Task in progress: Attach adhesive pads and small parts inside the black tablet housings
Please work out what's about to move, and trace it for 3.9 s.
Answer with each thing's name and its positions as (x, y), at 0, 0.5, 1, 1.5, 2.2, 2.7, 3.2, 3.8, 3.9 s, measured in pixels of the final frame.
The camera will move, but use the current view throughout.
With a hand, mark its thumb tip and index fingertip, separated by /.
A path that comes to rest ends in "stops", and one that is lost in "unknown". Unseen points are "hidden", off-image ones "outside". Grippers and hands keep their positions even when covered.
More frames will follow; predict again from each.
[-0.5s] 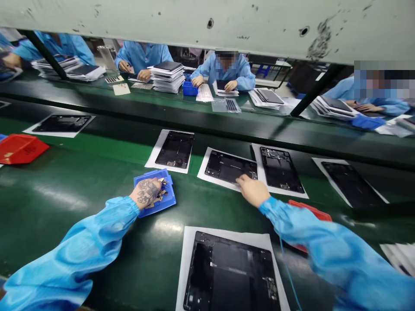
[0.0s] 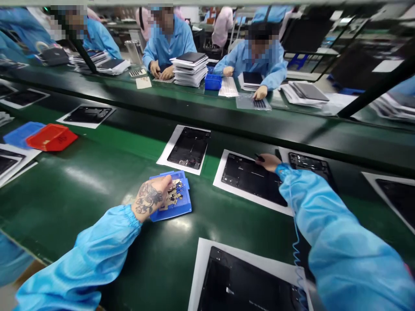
black tweezers: (259, 158) (249, 141) (337, 303) outside outside outside outside outside outside
black tablet housing on white sheet: (254, 179) (239, 159) (255, 169) stops
small flex part with yellow adhesive backing: hidden (177, 187) (249, 229) (370, 299) outside (410, 301) outside outside (414, 310)
left hand: (170, 183)/(168, 188) (177, 188)/(175, 190) (299, 293)/(297, 292) outside/(371, 297) outside/(400, 305) (413, 297)/(396, 295) outside outside outside
right hand: (254, 162)/(256, 161) (243, 143)/(245, 147) (294, 286)/(275, 265) (373, 303)/(356, 285) outside/(405, 309) outside outside outside outside

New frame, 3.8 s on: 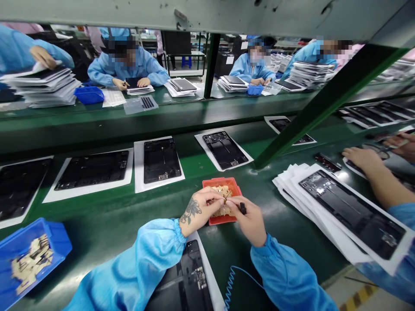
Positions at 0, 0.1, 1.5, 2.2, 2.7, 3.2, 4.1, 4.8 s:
black tweezers: (242, 208) (242, 208) hidden (144, 288) (148, 289) (168, 247) (148, 237) (150, 239)
small flex part with yellow adhesive backing: (225, 200) (225, 200) (120, 248) (125, 254) (126, 255) (144, 253) (133, 255) (132, 262)
left hand: (224, 201)/(226, 202) (224, 201)/(226, 203) (108, 250)/(124, 239) (112, 257)/(128, 246) (112, 258)/(129, 247) (103, 289)/(128, 253) (123, 266)/(122, 262) (117, 285)/(126, 279)

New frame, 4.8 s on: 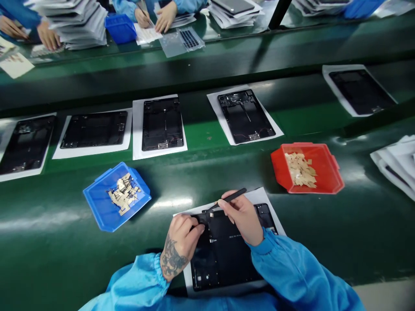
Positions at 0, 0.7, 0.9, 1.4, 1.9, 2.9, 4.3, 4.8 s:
black tweezers: (227, 200) (217, 201) (216, 201) (218, 204) (220, 204) (221, 207) (232, 215) (233, 205)
small flex part with yellow adhesive backing: (208, 215) (200, 216) (198, 216) (201, 217) (202, 217) (209, 216) stops
left hand: (199, 230)/(206, 227) (195, 230)/(204, 225) (198, 231)/(204, 224) (200, 235)/(206, 226) (200, 235)/(207, 227) (202, 230)/(203, 216) (209, 231)/(210, 217) (210, 232)/(212, 219)
right hand: (219, 201)/(223, 198) (209, 203)/(213, 200) (208, 204)/(211, 202) (209, 206)/(212, 205) (210, 207)/(213, 205) (212, 210)/(214, 210) (222, 216)/(223, 213) (225, 207)/(226, 206)

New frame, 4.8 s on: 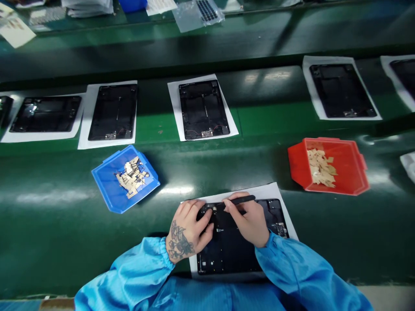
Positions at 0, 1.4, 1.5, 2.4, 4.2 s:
black tweezers: (236, 200) (234, 210) (234, 210) (212, 121) hidden
black tablet housing on white sheet: (241, 237) (241, 237) (241, 237) (230, 248) (72, 104)
black tablet housing on white sheet: (113, 112) (113, 112) (113, 112) (113, 112) (58, 117)
left hand: (209, 224)/(212, 211) (215, 229)/(217, 209) (215, 228)/(217, 209) (206, 207)/(208, 198) (86, 127)/(81, 125)
right hand: (227, 202)/(228, 201) (223, 210)/(222, 208) (223, 211)/(222, 209) (208, 128)/(208, 128) unknown

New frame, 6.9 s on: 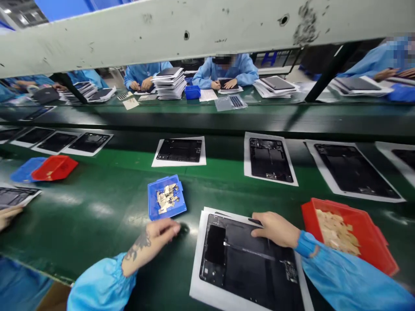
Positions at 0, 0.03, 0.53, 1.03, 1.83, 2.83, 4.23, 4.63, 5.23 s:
black tweezers: (255, 221) (255, 220) (253, 227) (263, 232) (366, 263) (398, 263) (397, 264) outside (309, 284)
black tablet housing on white sheet: (250, 263) (250, 262) (246, 277) stops
small flex part with yellow adhesive backing: hidden hidden hidden (175, 191) (337, 242) (348, 228) (353, 231) (295, 221) (256, 232)
left hand: (177, 226)/(177, 231) (173, 218)/(174, 221) (166, 199)/(168, 200) (175, 197)/(179, 199) (352, 247)/(337, 227) (360, 227)/(342, 228) (353, 231)/(350, 234) (296, 219)/(294, 208) (251, 226)/(258, 222)
right hand: (254, 231)/(257, 229) (254, 231)/(257, 229) (247, 226)/(246, 225) (252, 229)/(249, 228) (346, 251)/(339, 254) (376, 246)/(368, 250) (373, 247)/(366, 250) (386, 238)/(362, 233) (279, 265)/(274, 259)

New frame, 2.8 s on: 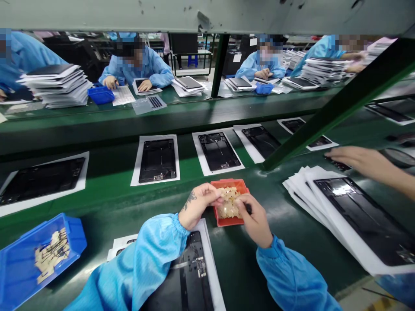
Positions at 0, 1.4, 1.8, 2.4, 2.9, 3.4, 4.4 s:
black tweezers: (248, 208) (250, 208) (252, 203) (157, 285) (161, 274) (164, 220) (148, 226)
small flex part with yellow adhesive backing: (221, 196) (228, 195) (185, 209) (129, 246) (137, 241) (139, 242) (128, 248)
left hand: (225, 193)/(220, 197) (224, 197)/(224, 200) (182, 207)/(187, 195) (125, 242)/(141, 230) (131, 239)/(147, 228) (114, 252)/(126, 238) (116, 270)/(126, 256)
right hand: (238, 202)/(236, 206) (240, 202)/(238, 206) (239, 194)/(232, 195) (147, 273)/(125, 278) (154, 265)/(134, 268) (155, 225)/(161, 224) (139, 227)/(151, 221)

